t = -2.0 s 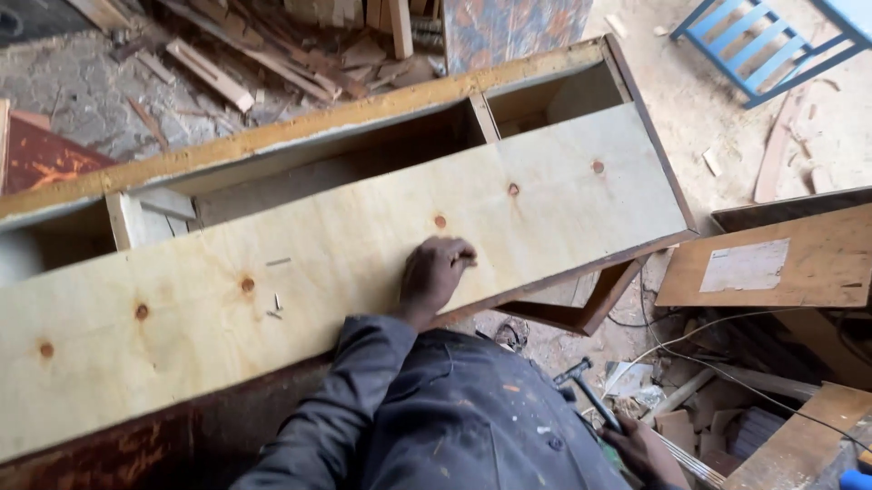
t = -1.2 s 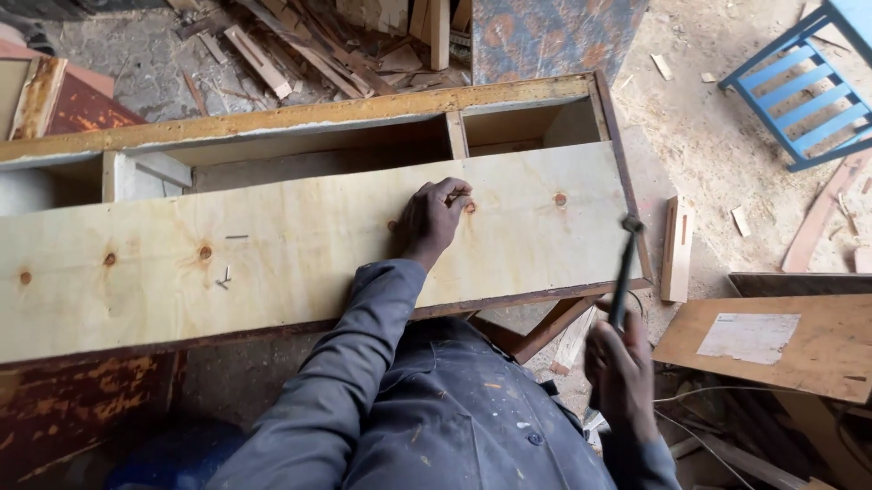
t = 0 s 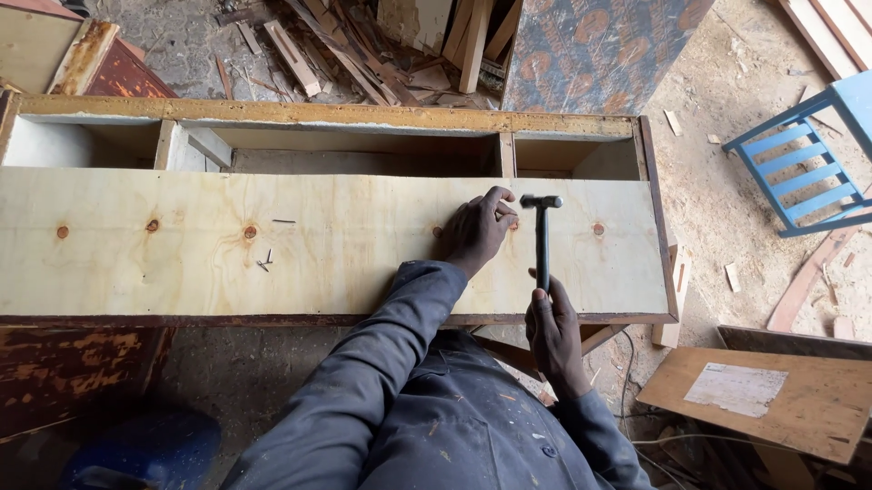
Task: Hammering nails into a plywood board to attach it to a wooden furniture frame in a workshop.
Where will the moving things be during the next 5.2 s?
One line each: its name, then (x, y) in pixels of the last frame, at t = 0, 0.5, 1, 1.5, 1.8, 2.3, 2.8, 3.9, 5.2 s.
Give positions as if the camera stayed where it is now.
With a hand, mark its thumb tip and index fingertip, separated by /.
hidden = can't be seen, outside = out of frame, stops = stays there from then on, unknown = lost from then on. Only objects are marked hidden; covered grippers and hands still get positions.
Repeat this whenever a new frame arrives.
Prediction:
hammer with dark handle: (542, 250) (534, 253) (538, 249) (541, 251) (548, 254) (537, 246) (558, 245) (559, 235) (577, 269)
left hand: (512, 218)/(512, 204) (512, 218)/(511, 205) (496, 207)/(501, 201) (490, 204)/(495, 198) (489, 204)/(496, 196) (486, 204)/(493, 195) (486, 204)/(493, 195) (487, 208)/(497, 198) (496, 215)/(503, 197)
right hand: (538, 289)/(526, 276) (535, 283)/(525, 272) (541, 283)/(524, 288) (540, 284)/(526, 298) (550, 289)/(538, 303) (535, 278)/(529, 297) (546, 283)/(533, 300) (571, 273)/(580, 257) unknown

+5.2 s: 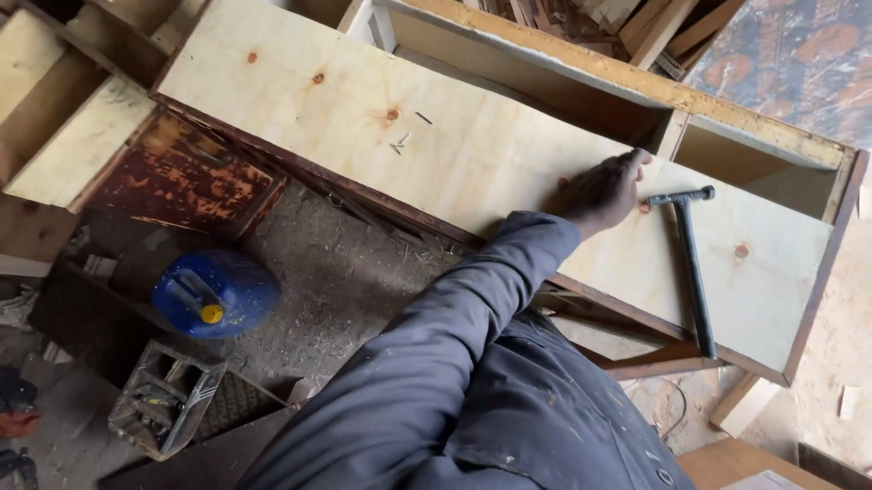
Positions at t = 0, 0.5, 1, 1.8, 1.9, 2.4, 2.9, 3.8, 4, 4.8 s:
hammer with dark handle: (692, 267) (692, 267) (692, 267) (692, 267) (692, 267) (694, 251) (763, 283) (638, 305) (630, 299) (641, 296)
small steel nail: (395, 148) (395, 148) (389, 149) (380, 150) (382, 144) (489, 178) (627, 220) (630, 241) (624, 237) (620, 238)
left hand: (631, 177)/(646, 164) (606, 191)/(610, 181) (397, 149)/(378, 147) (388, 154)/(375, 146) (382, 153)/(375, 150) (475, 176)/(481, 175) (632, 226)/(637, 222) (629, 243)/(642, 232) stops

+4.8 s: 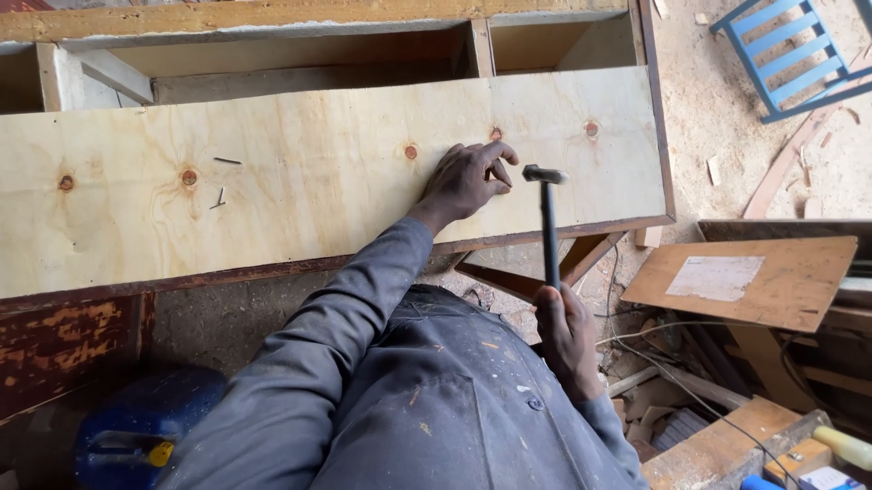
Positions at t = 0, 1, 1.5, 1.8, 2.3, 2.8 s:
hammer with dark handle: (549, 235) (541, 237) (558, 237) (567, 255) (550, 244) (601, 239)
left hand: (510, 190)/(515, 169) (511, 188)/(513, 169) (501, 167)/(500, 155) (498, 164)/(497, 155) (495, 162)/(496, 151) (491, 150)/(496, 140)
right hand: (550, 289)/(537, 310) (549, 286)/(533, 307) (561, 286)/(541, 310) (566, 304)/(548, 320) (548, 295)/(534, 310) (594, 300)/(578, 324)

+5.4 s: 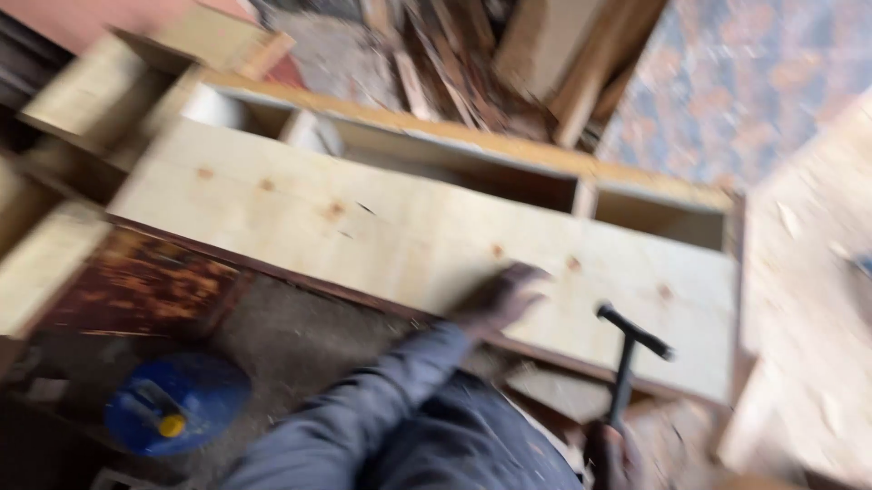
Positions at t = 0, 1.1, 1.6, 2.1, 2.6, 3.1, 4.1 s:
hammer with dark handle: (621, 381) (588, 359) (562, 345) (564, 365) (571, 372) (684, 376) (661, 384)
small steel nail: (347, 226) (347, 226) (347, 226) (347, 226) (354, 246) (428, 262) (571, 346)
small steel nail: (342, 231) (342, 231) (342, 231) (342, 231) (354, 245) (430, 262) (463, 282)
left hand: (544, 297)/(550, 279) (507, 341)/(529, 295) (496, 347)/(509, 305) (329, 232)/(324, 221) (345, 242)/(349, 247) (430, 266)/(435, 261) (580, 343)/(583, 342)
right hand: (607, 427)/(588, 435) (584, 400)/(579, 425) (548, 392)/(545, 414) (552, 404)/(531, 433) (555, 416)/(548, 440) (673, 425)/(666, 444) (652, 428)/(648, 452)

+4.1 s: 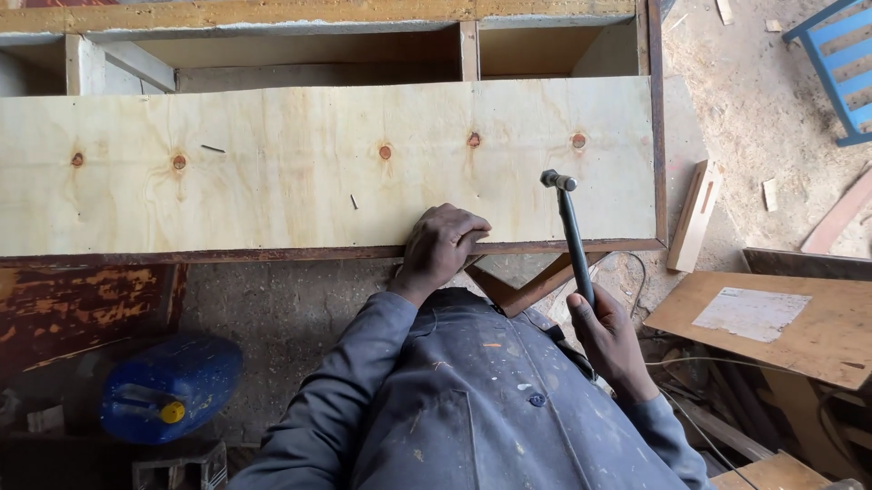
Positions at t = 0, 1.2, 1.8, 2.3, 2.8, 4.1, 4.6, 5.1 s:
hammer with dark handle: (575, 246) (558, 302) (546, 293) (555, 280) (560, 272) hidden hidden hidden
left hand: (487, 231)/(488, 229) (490, 245)/(496, 219) stops
right hand: (571, 294)/(572, 316) (577, 349)/(574, 374) (566, 341)/(563, 367) unknown

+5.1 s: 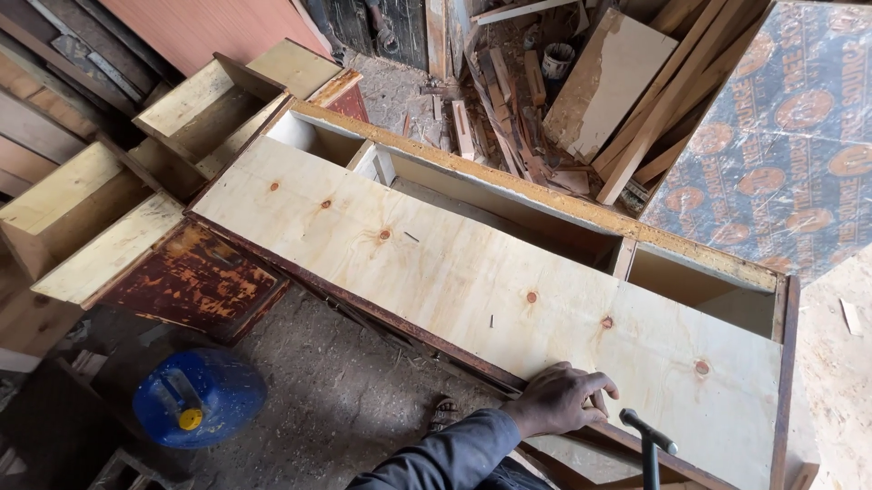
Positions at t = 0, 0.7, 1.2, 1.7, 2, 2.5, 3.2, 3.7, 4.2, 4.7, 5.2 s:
hammer with dark handle: hidden outside outside outside outside (639, 488) outside (659, 480) (665, 452) (645, 432) (519, 373)
small steel nail: (490, 321) (490, 321) (490, 321) (490, 321) (490, 321) (490, 321) (490, 321) (490, 321) (490, 321) (410, 309) (328, 296)
left hand: (603, 415)/(611, 397) (576, 404)/(580, 393) (570, 405)/(575, 394) (570, 403)/(576, 394) (570, 403)/(576, 394) (569, 403)/(575, 393) (571, 405)/(571, 394) (494, 324)/(500, 319) (480, 320)/(480, 324) (476, 320)/(487, 327) (324, 296)/(329, 292)

